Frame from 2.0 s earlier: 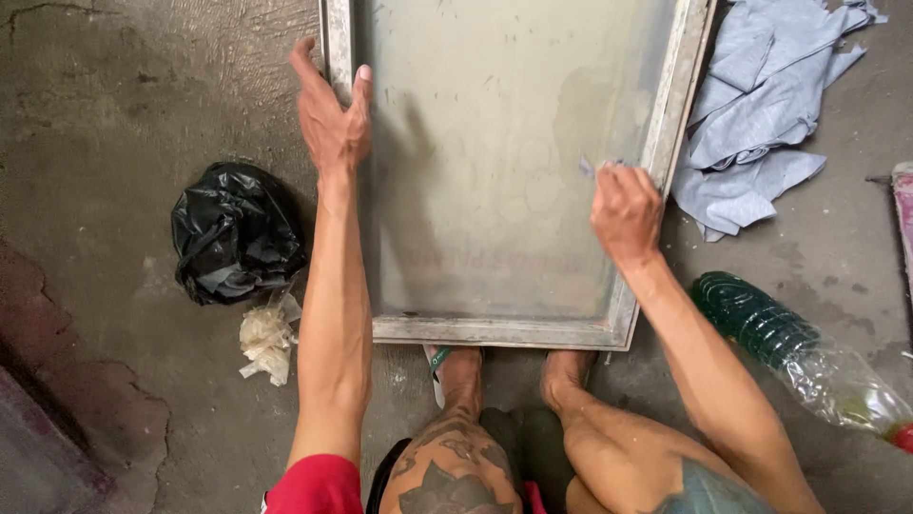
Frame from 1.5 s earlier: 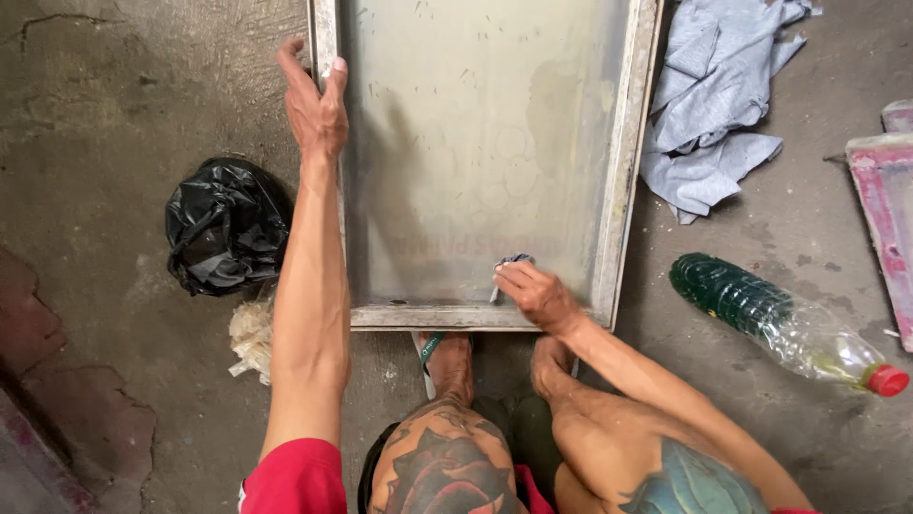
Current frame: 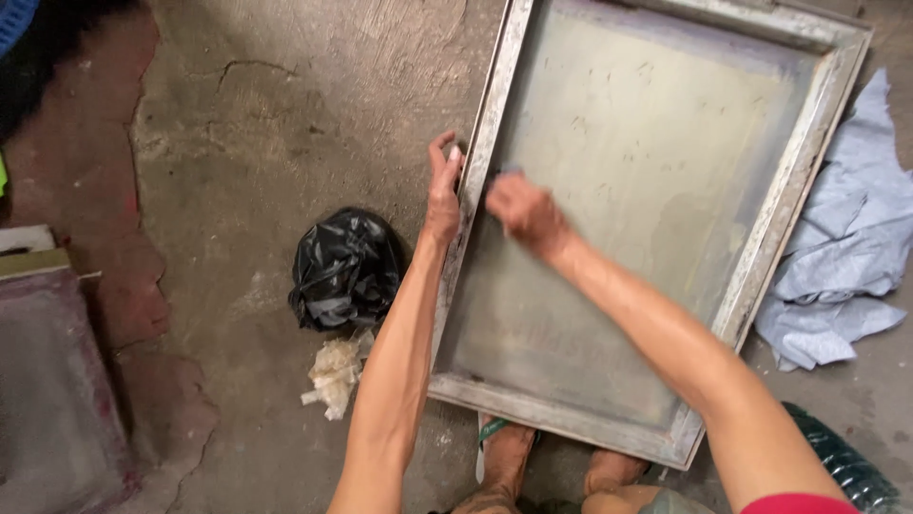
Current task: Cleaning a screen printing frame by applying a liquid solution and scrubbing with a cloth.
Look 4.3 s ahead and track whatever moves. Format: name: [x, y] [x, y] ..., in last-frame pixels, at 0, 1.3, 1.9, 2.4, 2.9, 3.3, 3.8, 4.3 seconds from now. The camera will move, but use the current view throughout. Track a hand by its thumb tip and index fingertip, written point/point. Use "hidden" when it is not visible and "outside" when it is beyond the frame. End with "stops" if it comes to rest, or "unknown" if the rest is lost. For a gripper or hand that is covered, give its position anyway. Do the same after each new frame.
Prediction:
small gray cloth strip: [505, 177] [420, 255] [341, 241] [356, 264] stops
red-capped plastic bottle of green liquid: [853, 474] [853, 474] [853, 474] [853, 474] [896, 480] [752, 408] [628, 334] [718, 410]
left hand: [451, 144]/[450, 125] [475, 327]/[469, 299] [490, 358]/[484, 333] [486, 355]/[479, 340] [501, 277]/[489, 244] [505, 282]/[494, 244] [496, 264]/[493, 236] [535, 194]/[531, 147]
right hand: [493, 193]/[496, 203] [424, 286]/[421, 269] [347, 266]/[331, 257] [600, 395]/[600, 394] [892, 468]/outside [703, 415]/[714, 353] [577, 317]/[599, 276] [699, 416]/[714, 368]

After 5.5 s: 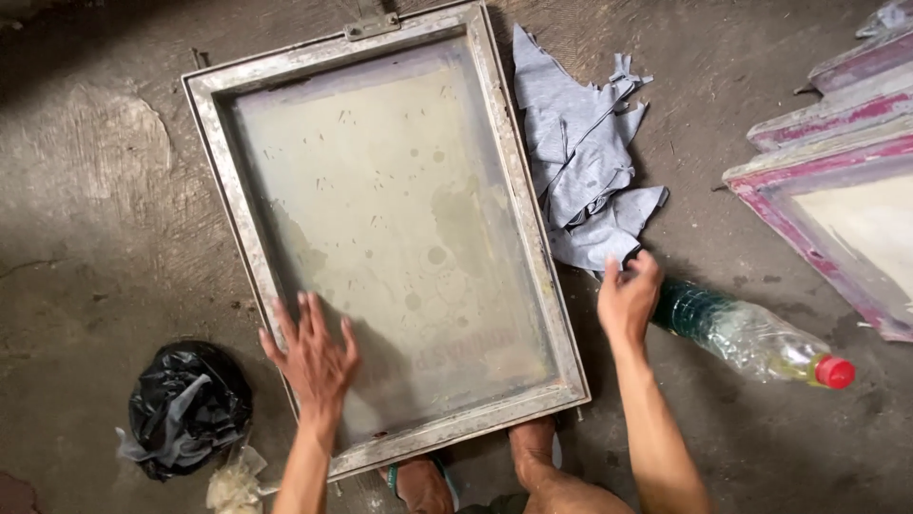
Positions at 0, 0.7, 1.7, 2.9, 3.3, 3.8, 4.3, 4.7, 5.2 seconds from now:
pointed blue-gray cloth scrap: [619, 226] [554, 195] [372, 242] [333, 234] [327, 206] [320, 216] [324, 250] [315, 205] [320, 254]
left hand: [343, 313]/[312, 286] [338, 299]/[314, 276] [366, 266]/[376, 256] [251, 285]/[239, 277] [247, 285]/[240, 277] [254, 289]/[240, 278] [262, 293]/[247, 280] [253, 297]/[241, 284] [264, 297]/[254, 284]
right hand: [608, 265]/[624, 265] [539, 186]/[556, 192] [610, 216]/[648, 208] [273, 240]/[272, 238] [268, 209]/[274, 215] [276, 240]/[282, 246] [292, 287]/[295, 287] [260, 195]/[263, 202] [301, 293]/[304, 296]

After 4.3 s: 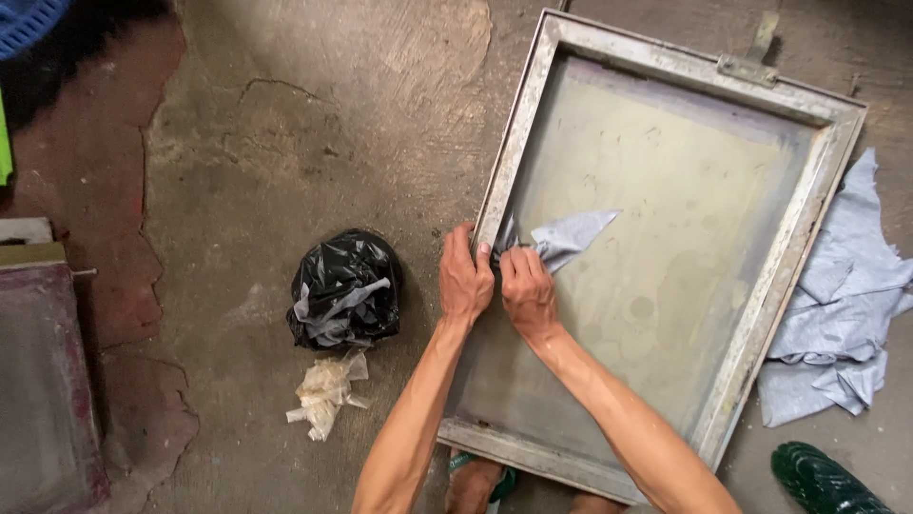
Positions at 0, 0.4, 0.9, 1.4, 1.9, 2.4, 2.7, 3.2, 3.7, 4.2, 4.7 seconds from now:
pointed blue-gray cloth scrap: [556, 240] [570, 193] [546, 240] [518, 301] [530, 288] [541, 273] [554, 258] [538, 283] [569, 224] [554, 296] [558, 262]
left hand: [484, 245]/[476, 224] [479, 245]/[472, 225] [479, 248]/[473, 228] [482, 257]/[472, 232] [466, 295]/[458, 268] [473, 302]/[459, 268] stops
right hand: [508, 253]/[507, 255] [534, 154]/[531, 162] [508, 263]/[506, 266] [494, 330]/[494, 333] [504, 297]/[505, 295] [497, 288]/[493, 279] [503, 256]/[504, 258] [494, 297]/[493, 299] [528, 191]/[526, 199] [504, 303]/[503, 301] [516, 247]/[520, 254]

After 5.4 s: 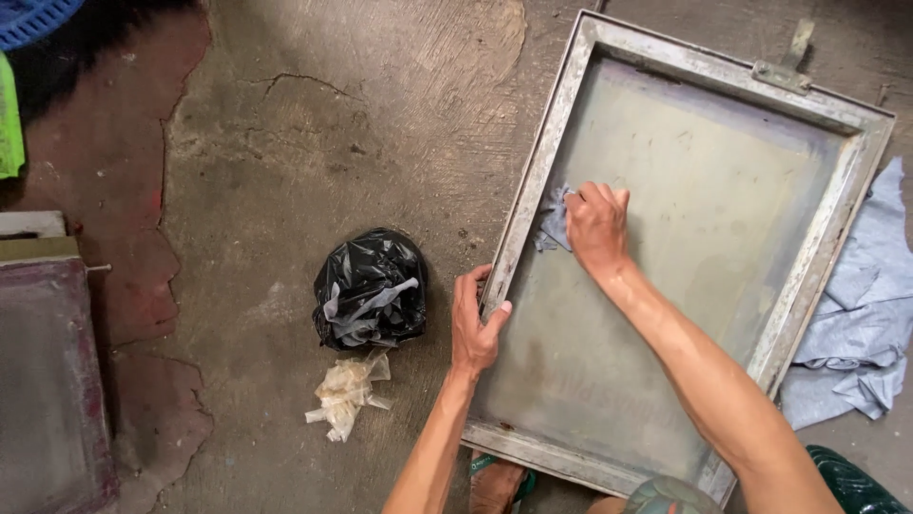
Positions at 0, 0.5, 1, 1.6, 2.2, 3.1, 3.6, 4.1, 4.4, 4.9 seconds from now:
pointed blue-gray cloth scrap: [555, 220] [551, 214] [557, 313] [547, 379] [543, 376] [537, 359] [555, 332] [540, 347] [531, 371] [508, 363]
red-capped plastic bottle of green liquid: [862, 485] [862, 485] [862, 485] [862, 485] [841, 473] outside outside outside stops
left hand: [509, 308]/[490, 270] [507, 306]/[488, 272] [501, 306]/[488, 275] [511, 413]/[517, 406] [527, 438]/[519, 402] [539, 390]/[509, 351] [558, 377]/[537, 340] [545, 415]/[535, 385] [481, 387]/[476, 382] [485, 373]/[483, 349]
right hand: [572, 202]/[573, 213] [562, 196]/[562, 203] [512, 332]/[515, 340] [708, 478]/[721, 490] [790, 494]/[810, 430] outside/[799, 474] unknown

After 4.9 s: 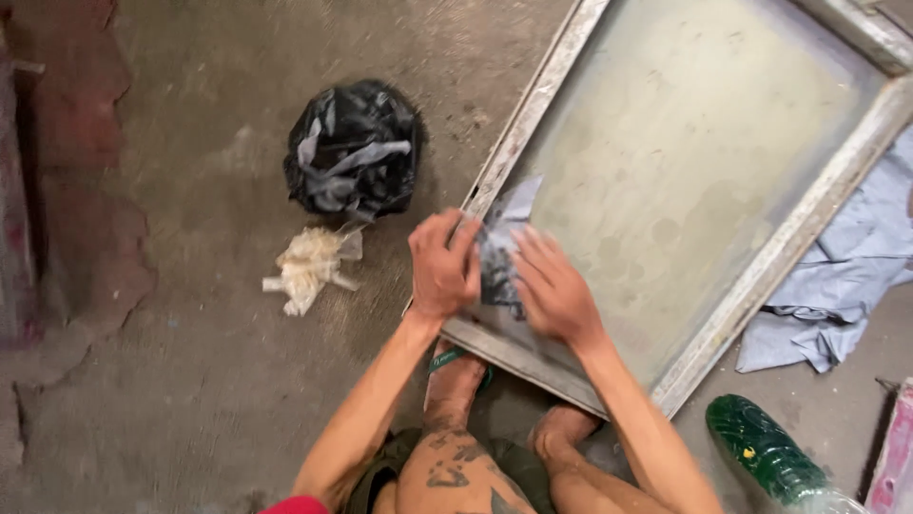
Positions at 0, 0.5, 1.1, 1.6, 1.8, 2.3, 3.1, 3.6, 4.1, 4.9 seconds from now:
pointed blue-gray cloth scrap: [504, 246] [518, 210] [511, 248] [511, 248] [511, 248] [511, 248] [505, 251] [486, 255] [467, 284] [475, 278]
red-capped plastic bottle of green liquid: [785, 471] [834, 471] [626, 324] [667, 332] [805, 418] [813, 473] [783, 448] stops
left hand: [476, 254]/[481, 226] [540, 259]/[534, 208] [524, 319]/[523, 300] [677, 460]/[670, 446] [677, 468]/[675, 460] [687, 411]/[751, 409] [453, 228]/[450, 218] stops
right hand: [519, 287]/[511, 260] [824, 451]/[857, 466] [592, 341]/[620, 282] [652, 371]/[675, 303] [780, 411]/[848, 434] [800, 466]/[829, 503] [523, 189]/[518, 182] [495, 214]/[493, 209] [477, 258]/[475, 251] [486, 271]/[484, 265]

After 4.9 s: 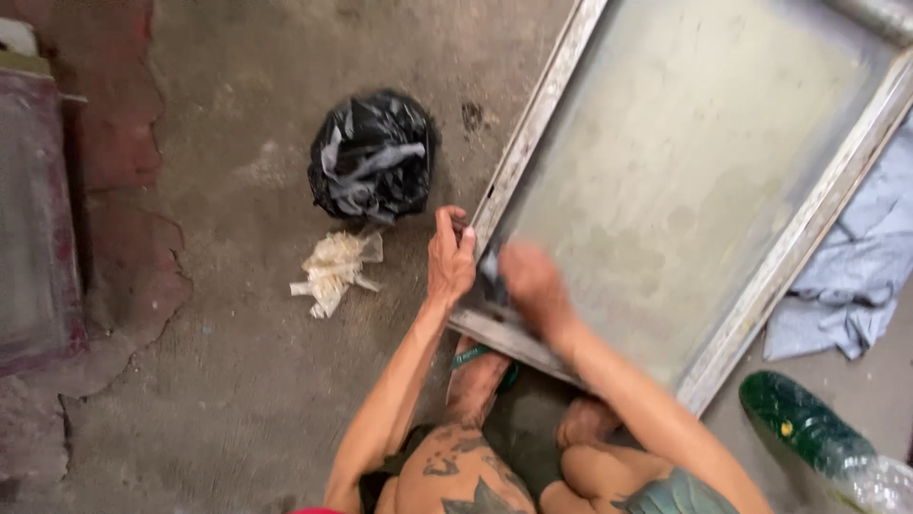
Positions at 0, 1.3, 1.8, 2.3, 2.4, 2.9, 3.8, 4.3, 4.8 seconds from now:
pointed blue-gray cloth scrap: [494, 276] [512, 254] [528, 221] [565, 148] [559, 155] [546, 192] [584, 158] [584, 135] [538, 192]
left hand: [469, 233]/[462, 219] [467, 233]/[462, 220] [469, 236]/[465, 224] [472, 235]/[469, 225] [472, 235]/[471, 225] [486, 231]/[481, 222] [559, 87]/[549, 81] stops
right hand: [504, 267]/[502, 262] [521, 214]/[519, 209] [545, 160]/[543, 164] [588, 85]/[582, 93] [584, 91]/[577, 95] [551, 159]/[548, 160] [553, 146]/[551, 152] [600, 82]/[597, 88] [552, 192]/[549, 199]

